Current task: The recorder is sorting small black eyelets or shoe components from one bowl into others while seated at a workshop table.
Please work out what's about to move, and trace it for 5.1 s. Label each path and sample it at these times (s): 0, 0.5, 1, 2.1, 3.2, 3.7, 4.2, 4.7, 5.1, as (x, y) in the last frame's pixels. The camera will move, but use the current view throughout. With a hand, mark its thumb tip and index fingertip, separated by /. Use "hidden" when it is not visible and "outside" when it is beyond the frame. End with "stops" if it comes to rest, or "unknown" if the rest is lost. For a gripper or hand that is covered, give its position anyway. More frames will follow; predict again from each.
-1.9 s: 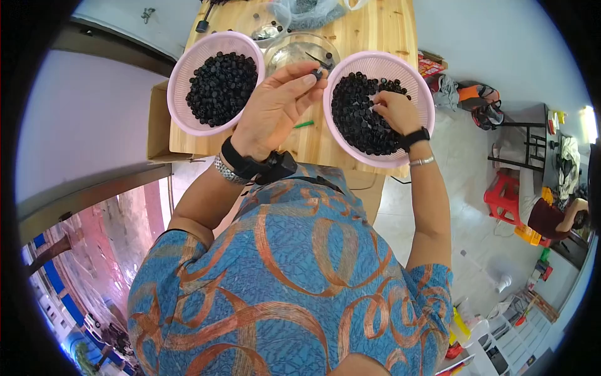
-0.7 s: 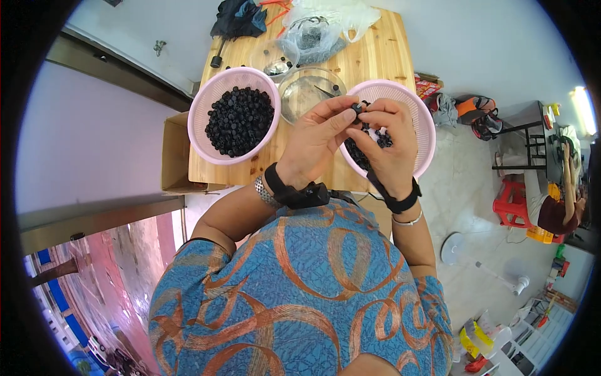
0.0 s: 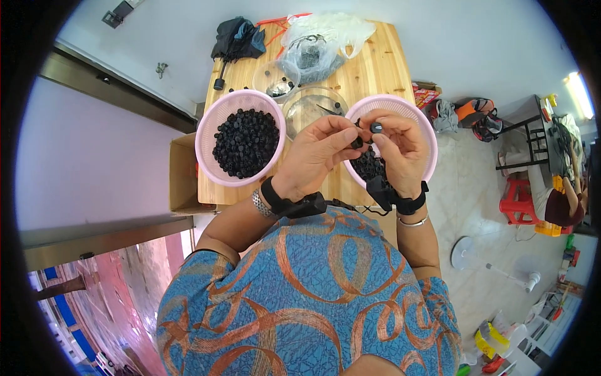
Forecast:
small black round insert: (377, 128) (395, 121) (404, 123) (399, 137) (359, 136) (354, 130) (355, 127) (359, 131) (358, 131)
small black round cap: (357, 143) (344, 133) (344, 136) (352, 133) (348, 129) (345, 125) (345, 121) (350, 125) (349, 125)
left hand: (348, 131)/(353, 129) (334, 119)/(341, 121) (335, 122)/(343, 124) (342, 138)/(350, 121) (337, 135)/(348, 117) (333, 130)/(341, 114) (331, 125)/(337, 115) (337, 128)/(342, 119) (337, 129)/(342, 119)
right hand: (374, 141)/(377, 125) (399, 128)/(396, 111) (405, 133)/(405, 114) (399, 143)/(401, 127) (361, 148)/(369, 132) (355, 141)/(360, 126) (357, 139)/(364, 126) (362, 141)/(368, 130) (361, 142)/(368, 131)

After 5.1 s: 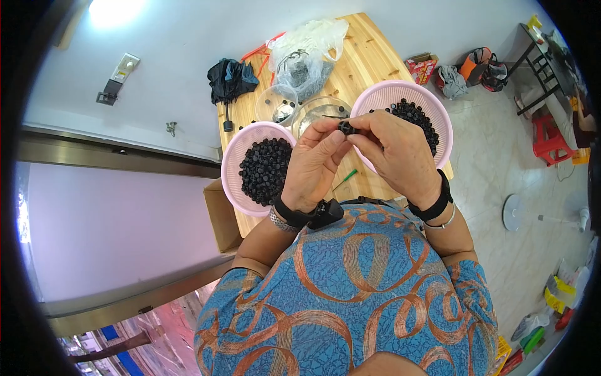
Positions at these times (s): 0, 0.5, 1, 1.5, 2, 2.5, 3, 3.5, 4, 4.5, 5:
small black round insert: (352, 130) (354, 132) (357, 139) (360, 148) (360, 154) (351, 144) (346, 145) (343, 152) (342, 158) (328, 150) hidden
small black round cap: (345, 127) (348, 130) (352, 137) (357, 148) (359, 154) (349, 144) (346, 145) (343, 152) (342, 158) (327, 150) hidden
left hand: (334, 135)/(336, 124) (338, 138)/(340, 125) (342, 144)/(346, 131) (345, 150)/(352, 140) (344, 153)/(354, 146) (333, 140)/(347, 132) (330, 139)/(351, 146) (329, 144)/(337, 176) (330, 152)/(337, 177) (310, 149)/(334, 156) (250, 154)/(244, 145)
right hand: (358, 139)/(361, 126) (360, 141)/(365, 129) (359, 147)/(366, 130) (361, 162)/(369, 142) (361, 167)/(368, 148) (351, 156)/(356, 137) (349, 159)/(348, 135) (348, 164)/(342, 142) (345, 168)/(334, 149) (336, 164)/(326, 143) (376, 139)/(373, 130)

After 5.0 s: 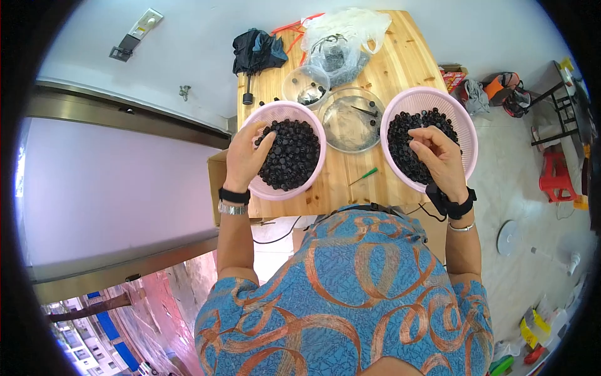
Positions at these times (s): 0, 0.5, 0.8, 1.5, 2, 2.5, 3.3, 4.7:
small black round insert: hidden hidden hidden hidden (318, 79) (308, 82) (369, 127) (369, 137)
left hand: (273, 134)/(268, 123) (315, 88)/(318, 86) (320, 90)/(319, 88) (313, 101)/(313, 96) (312, 80)/(319, 73) (304, 85)/(307, 77) (359, 133)/(364, 120) (359, 140)/(369, 129)
right hand: (413, 147)/(411, 137) (404, 162)/(403, 153) (401, 153)/(401, 144) (356, 139)/(358, 140) (346, 139)/(347, 139) (353, 120)/(350, 114) (389, 124)/(381, 114) (424, 136)/(422, 132)

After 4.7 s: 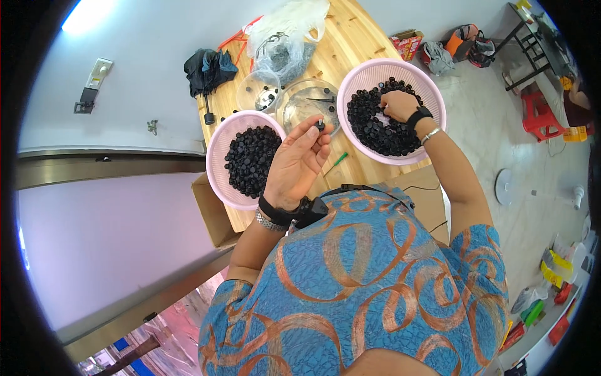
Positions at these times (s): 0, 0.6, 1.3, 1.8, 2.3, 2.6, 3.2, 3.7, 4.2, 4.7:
small black round insert: (320, 125) (328, 126) (341, 124) (345, 132) (345, 137) (347, 131) (364, 110) (359, 112) (343, 123) (333, 130)
small black round cap: hidden hidden (348, 136) (350, 147) (348, 150) (348, 146) (324, 125) (320, 123) (320, 124) (320, 128)
left hand: (310, 132)/(318, 117) (318, 132)/(324, 118) (330, 132)/(337, 114) (338, 143)/(342, 121) (338, 149)/(341, 125) (342, 143)/(343, 121) (316, 131)/(317, 115) (316, 134)/(315, 113) (315, 137)/(314, 115) (313, 139)/(312, 116)
right hand: (388, 108)/(386, 105) (373, 103)/(373, 97) (359, 139)/(356, 119) (354, 141)/(347, 126) (355, 148)/(354, 133) (352, 144)/(350, 124) (368, 121)/(369, 102) (363, 119)/(359, 101) (348, 134)/(347, 114) (337, 140)/(338, 122)

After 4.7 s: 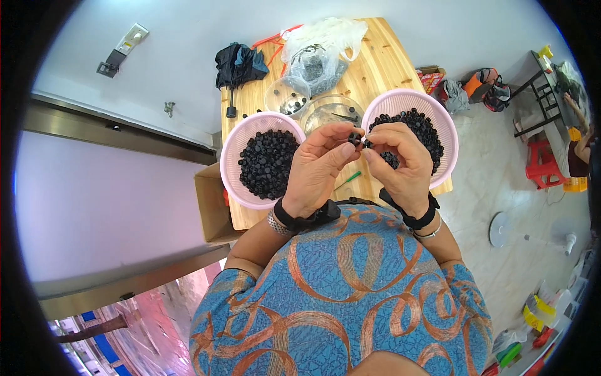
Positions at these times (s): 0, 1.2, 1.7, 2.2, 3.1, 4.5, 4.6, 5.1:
small black round insert: (367, 143) (358, 141) (360, 144) (362, 143) (353, 147) (368, 154) (370, 153) (373, 162)
small black round cap: (355, 139) (342, 136) (345, 139) (346, 138) (350, 145) (368, 154) (370, 153) (373, 162)
left hand: (347, 147)/(350, 126) (333, 140)/(340, 125) (335, 145)/(339, 129) (334, 146)/(340, 129) (339, 150)/(346, 136) (356, 157)/(359, 136) (365, 164)/(369, 149) (378, 176)/(368, 170)
right hand: (369, 153)/(373, 137) (362, 151)/(370, 139) (363, 152)/(371, 142) (366, 151)/(372, 142) (365, 157)/(372, 150) (365, 170)/(373, 156) (374, 156)/(375, 152) (381, 161)/(380, 158)

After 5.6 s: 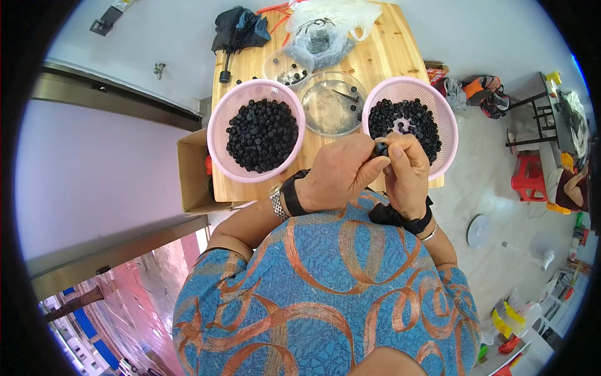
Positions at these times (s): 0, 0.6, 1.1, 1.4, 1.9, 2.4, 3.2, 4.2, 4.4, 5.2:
small black round insert: (381, 149) (380, 155) (366, 144) (353, 139) hidden hidden hidden hidden hidden hidden
small black round cap: (381, 149) (380, 155) (366, 144) (353, 139) hidden hidden hidden hidden hidden hidden
small black round insert: hidden hidden hidden hidden hidden hidden (301, 74) (263, 115) (263, 118) (315, 106)
left hand: (384, 164)/(373, 157) (381, 171)/(369, 166) (352, 135)/(366, 154) (338, 134)/(353, 148) (253, 111)/(252, 96) (298, 72)/(300, 71) (299, 77)/(304, 72) (255, 119)/(262, 108) (255, 122)/(261, 111) (307, 112)/(313, 96)
right hand: (394, 149)/(385, 148) (390, 156)/(386, 148) (374, 151)/(367, 132) (353, 153)/(356, 130) (363, 148)/(363, 139) (374, 160)/(374, 154) (330, 113)/(329, 110) (318, 125)/(319, 120) (319, 121)/(321, 118) (330, 106)/(330, 103)

